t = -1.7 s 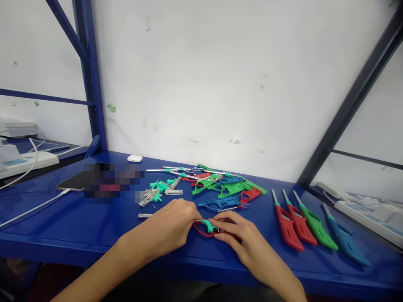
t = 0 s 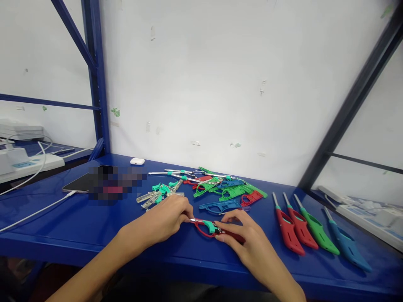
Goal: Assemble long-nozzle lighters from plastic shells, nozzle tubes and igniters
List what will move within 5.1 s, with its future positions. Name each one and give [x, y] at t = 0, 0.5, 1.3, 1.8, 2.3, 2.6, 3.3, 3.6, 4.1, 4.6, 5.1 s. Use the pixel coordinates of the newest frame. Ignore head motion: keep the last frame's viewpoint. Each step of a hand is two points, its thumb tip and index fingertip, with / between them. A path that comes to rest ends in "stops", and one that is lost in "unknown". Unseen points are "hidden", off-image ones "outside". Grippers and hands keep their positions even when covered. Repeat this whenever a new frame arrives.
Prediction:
red lighter shell half with green trigger: [219, 232] [218, 230] [218, 230] [217, 230] [218, 230] [219, 231] [202, 238] stops
metal nozzle tube with green collar: [193, 221] [190, 220] [171, 220] stops
clear plastic gas reservoir: hidden hidden [147, 199] [153, 194] [179, 190] [209, 205] [220, 216] [216, 219] [210, 225] [206, 223] [207, 221]
tiny pale valve clip: hidden hidden [170, 210] [170, 210] [170, 210] [170, 210] [170, 210] [175, 211] [187, 213] [202, 216] [204, 218]
left hand: [185, 215]/[190, 224] [184, 215]/[189, 223] [152, 188]/[155, 192] [156, 198]/[158, 200] [179, 184]/[176, 183] [207, 202]/[191, 201] [167, 196]/[172, 199] [172, 212]/[173, 215] [175, 207]/[177, 211] [199, 211]/[205, 216] [206, 217]/[211, 211]
right hand: [217, 234]/[210, 225] [218, 233]/[208, 219] [221, 230]/[215, 212] [221, 230]/[214, 215] [223, 230]/[216, 212] [216, 231]/[211, 217] [221, 216]/[215, 215] [216, 222]/[212, 217] [211, 230]/[207, 220] [209, 231]/[204, 219] [208, 229]/[204, 217]

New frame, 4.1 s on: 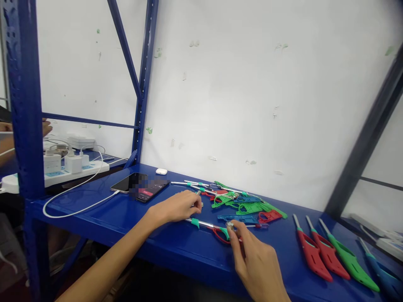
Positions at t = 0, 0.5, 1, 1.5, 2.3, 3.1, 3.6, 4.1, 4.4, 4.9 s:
clear plastic gas reservoir: [232, 226] [228, 227] [229, 226] [230, 229] [229, 232] [234, 224] [246, 214] [250, 226] [248, 228] [246, 227]
tiny pale valve clip: [210, 217] [225, 219] [226, 221] [228, 225] [227, 227] hidden hidden hidden hidden hidden
left hand: [198, 211]/[200, 215] [222, 214]/[227, 220] [228, 219]/[232, 216] [229, 220]/[230, 213] [223, 226]/[222, 224] [229, 218]/[236, 224] [231, 214]/[237, 212] [239, 228]/[236, 232] [236, 226]/[234, 231] [235, 226]/[235, 230]
right hand: [233, 232]/[228, 225] [230, 234]/[225, 225] [230, 232]/[225, 223] [231, 229]/[226, 230] [231, 231]/[227, 230] [234, 228]/[229, 223] [249, 219]/[241, 218] [252, 221]/[261, 248] [249, 222]/[259, 251] [247, 223]/[251, 246]

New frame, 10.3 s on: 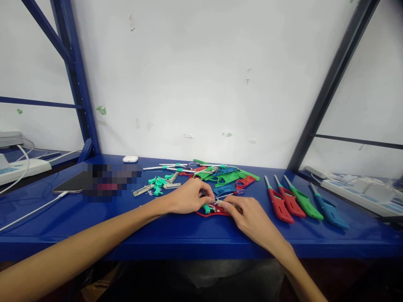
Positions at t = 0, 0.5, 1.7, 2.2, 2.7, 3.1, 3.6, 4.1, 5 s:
left hand: [214, 201]/[213, 205] [214, 201]/[214, 206] [214, 202]/[214, 207] [215, 201]/[213, 205] [215, 201]/[213, 205] [214, 200]/[213, 205] [214, 201]/[213, 205] [201, 198]/[205, 198] [185, 199]/[189, 199]

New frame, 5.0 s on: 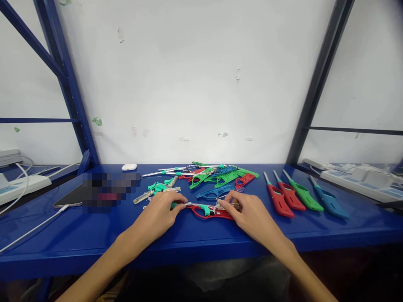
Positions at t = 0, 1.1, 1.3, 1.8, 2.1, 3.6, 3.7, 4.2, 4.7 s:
red lighter shell half with green trigger: [215, 213] [216, 213] [216, 213] [219, 217] [214, 233] [214, 225] [215, 223] [211, 224] [207, 224]
metal nozzle tube with green collar: [176, 205] [189, 206] [190, 206] [168, 206] [156, 221] [157, 218] [158, 217] [156, 218] [137, 218]
clear plastic gas reservoir: [220, 206] [221, 206] [221, 207] [222, 212] [218, 227] [215, 218] [215, 218] [219, 219] [219, 219]
left hand: [185, 203]/[189, 202] [182, 203]/[189, 210] [183, 204]/[189, 210] [209, 216]/[212, 211] [199, 233]/[208, 226] [198, 227]/[212, 222] [198, 225]/[210, 222] [198, 227]/[208, 213] [177, 211]/[189, 211]
right hand: [219, 200]/[227, 210] [220, 201]/[222, 206] [219, 202]/[221, 208] [219, 209]/[220, 213] [221, 223]/[215, 228] [222, 216]/[213, 219] [220, 214]/[214, 216] [241, 185]/[236, 185] [247, 177]/[240, 185]

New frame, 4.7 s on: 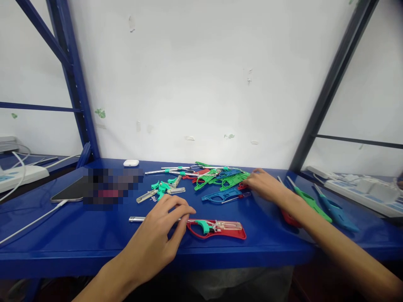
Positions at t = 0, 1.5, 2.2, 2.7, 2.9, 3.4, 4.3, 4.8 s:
red lighter shell half with green trigger: [217, 230] [217, 230] [214, 232] [214, 233] [215, 233] [215, 234] [215, 220] [214, 227]
metal nozzle tube with green collar: [144, 220] [176, 220] [133, 219] [134, 221] [134, 220] [135, 220] [143, 212] [141, 218]
red lighter shell cover half: [246, 185] [221, 219] [217, 225] [217, 226] [217, 226] [218, 227] [217, 226] [214, 233]
left hand: [185, 214]/[198, 215] [185, 208]/[193, 209] [183, 215]/[189, 218] [184, 219]/[190, 221] [184, 219]/[191, 222] [185, 220]/[192, 223] [181, 217]/[195, 208] [187, 227]/[197, 220]
right hand: [253, 182]/[246, 189] [231, 228]/[219, 208] [224, 232]/[215, 218] [226, 230]/[216, 219] [226, 229]/[216, 220] [224, 232]/[216, 220] [226, 229]/[220, 216] [223, 237]/[212, 229]

